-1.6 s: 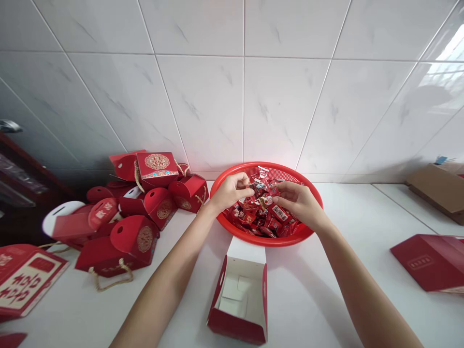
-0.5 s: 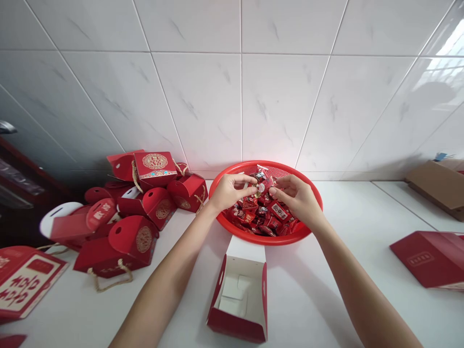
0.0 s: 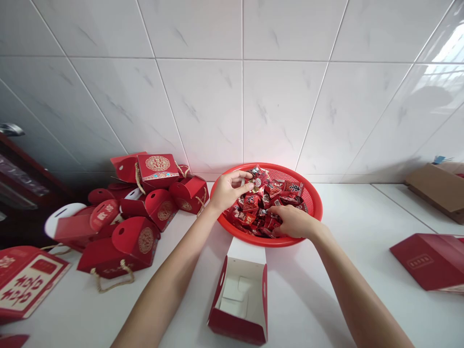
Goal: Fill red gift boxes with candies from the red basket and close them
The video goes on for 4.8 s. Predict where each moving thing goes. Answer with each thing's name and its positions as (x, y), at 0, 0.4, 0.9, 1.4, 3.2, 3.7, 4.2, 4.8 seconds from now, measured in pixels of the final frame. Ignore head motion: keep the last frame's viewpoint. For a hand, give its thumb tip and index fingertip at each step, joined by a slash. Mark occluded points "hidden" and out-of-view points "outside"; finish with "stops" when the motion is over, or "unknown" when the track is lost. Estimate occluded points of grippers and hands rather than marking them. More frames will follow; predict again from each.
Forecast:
red gift box with gold emblem: (240, 296) (240, 296) (240, 296) (240, 296) hidden hidden hidden (254, 313)
bunch of assorted wrapped candies: (257, 181) (254, 177) (251, 174) (244, 170) (273, 254) (247, 282) (242, 287) (245, 314)
bunch of red candy packets: hidden (275, 215) (279, 201) (282, 191) hidden hidden hidden (288, 308)
left hand: (256, 186)/(252, 180) (255, 182)/(246, 172) (254, 180)/(245, 171) (244, 174)/(237, 168) (270, 249)/(277, 244) (251, 277)/(254, 272) (237, 275)/(245, 280) (240, 302)/(248, 312)
right hand: (274, 232)/(267, 219) (276, 233)/(269, 224) (276, 188)/(286, 195) (282, 185)/(282, 182) unknown

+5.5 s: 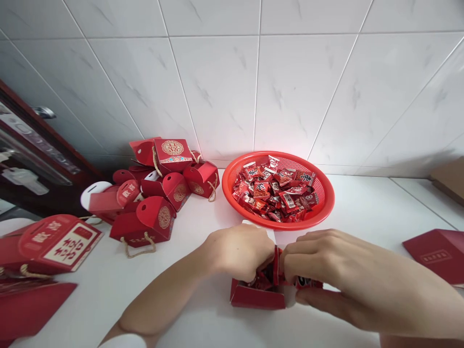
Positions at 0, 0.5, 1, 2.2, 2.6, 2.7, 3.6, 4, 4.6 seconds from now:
red gift box with gold emblem: (260, 285) (262, 279) (258, 281) (260, 283) (265, 302) (267, 298) (265, 276) (268, 282) (271, 288)
bunch of assorted wrapped candies: (257, 280) (263, 301) (263, 301) (263, 301) (263, 301) (263, 301) (263, 301) (263, 301) hidden
bunch of red candy packets: (296, 277) (296, 251) (273, 254) (251, 287) (251, 287) (251, 287) hidden hidden hidden
left hand: (248, 270)/(249, 276) (261, 301)/(248, 269) (247, 285)/(241, 260) (236, 297)/(231, 279) (249, 258)/(249, 275) (250, 255)/(251, 273) (246, 249)/(235, 254) (259, 282)/(232, 260) (250, 271)/(252, 257)
right hand: (292, 286)/(291, 300) (296, 268)/(288, 274) (279, 273)/(269, 277) (295, 290)/(279, 281) outside/(300, 338) outside/(298, 329) (301, 292)/(281, 268) (299, 282)/(316, 304) (301, 289)/(289, 259)

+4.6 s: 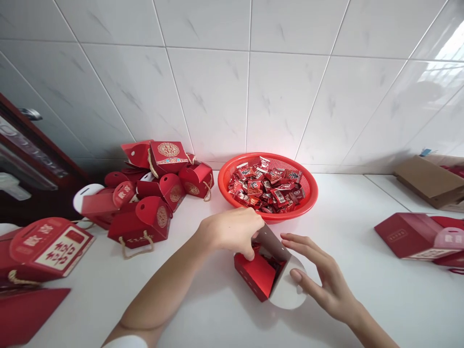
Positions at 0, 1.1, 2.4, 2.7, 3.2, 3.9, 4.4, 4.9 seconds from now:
red gift box with gold emblem: (267, 268) (283, 262) (287, 257) (294, 251) (322, 249) (380, 237) (386, 236) (386, 236)
left hand: (248, 256)/(249, 244) (286, 260)/(283, 243) (284, 253)/(279, 247) (278, 246)/(286, 240) (272, 245)/(277, 243) (279, 259)/(283, 253) (278, 263)/(283, 256) (255, 221)/(262, 225)
right hand: (292, 267)/(281, 243) (295, 250)/(293, 229) (281, 269)/(291, 247) (296, 257)/(295, 232) (325, 258)/(318, 229) (403, 239)/(390, 217) (325, 235)/(325, 218) (338, 229)/(341, 229)

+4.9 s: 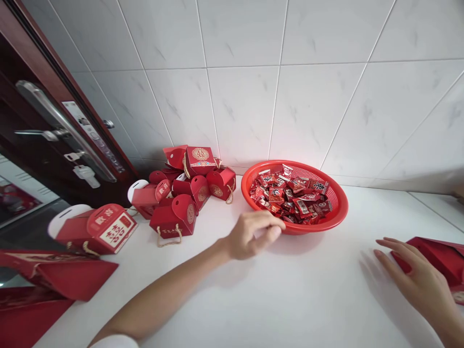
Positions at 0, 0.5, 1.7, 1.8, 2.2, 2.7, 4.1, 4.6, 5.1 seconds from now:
red gift box with rope handles: (201, 161) (201, 161) (227, 167) (258, 208) (305, 270) (306, 273) (298, 276) (288, 264) (272, 258)
left hand: (279, 228)/(285, 232) (201, 177)/(201, 181) (225, 195)/(221, 148) (240, 236)/(254, 215) (275, 283)/(311, 294) (297, 275)/(304, 269) (306, 325)/(317, 245) (282, 257)/(285, 254) (257, 235)/(276, 231)
right hand: (373, 250)/(376, 251) (347, 256)/(351, 265) (336, 262)/(334, 269) (336, 260)/(330, 263) (335, 262)/(310, 247) (326, 265)/(327, 253) (323, 273)/(314, 239) (326, 261)/(314, 243) (312, 264)/(299, 254)

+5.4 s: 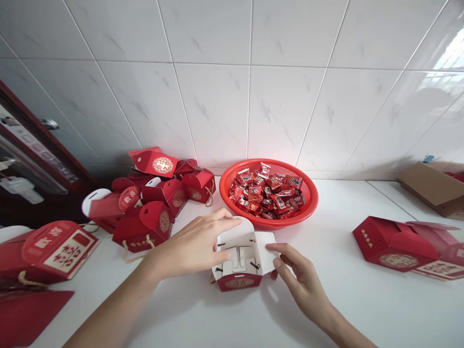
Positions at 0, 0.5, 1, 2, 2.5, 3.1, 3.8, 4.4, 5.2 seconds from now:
red gift box with rope handles: (239, 259) (231, 256) (228, 254) (239, 255) (243, 259) (243, 257) (240, 259) (228, 255) (228, 268)
left hand: (228, 251)/(245, 226) (227, 239)/(230, 225) (226, 232)/(225, 220) (248, 256)/(243, 223) (257, 293)/(252, 226) (252, 265)/(247, 231) (246, 233)/(244, 218) (255, 216)/(255, 206) (242, 282)/(239, 274)
right hand: (276, 256)/(265, 250) (265, 248)/(257, 244) (262, 245)/(253, 241) (274, 243)/(269, 239) (276, 245)/(269, 238) (283, 197)/(280, 199) (281, 212)/(265, 200) (273, 201)/(265, 198) (274, 186)/(270, 185)

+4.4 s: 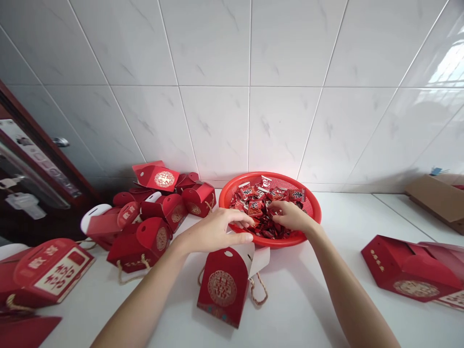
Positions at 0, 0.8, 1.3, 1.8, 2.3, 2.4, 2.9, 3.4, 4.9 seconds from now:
red gift box with rope handles: (226, 280) (226, 295) (249, 288) (249, 279) (242, 270) stops
bunch of red and white wrapped candies: hidden hidden hidden (274, 218) (265, 207) (263, 204) (252, 200) (252, 201) (253, 191)
left hand: (254, 236)/(255, 225) (240, 316)/(236, 305) (266, 277)/(266, 275) (268, 258)/(273, 241) (270, 213)/(268, 207) (270, 211)/(266, 208) (260, 200)/(257, 198) (260, 202)/(256, 192) (252, 192)/(246, 192)
right hand: (275, 217)/(266, 214) (276, 202)/(272, 200) (277, 221)/(271, 220) (278, 226)/(270, 220) (265, 201)/(267, 203) (267, 196)/(266, 199) (282, 224)/(275, 221) (276, 193)/(278, 196) (277, 222)/(275, 225)

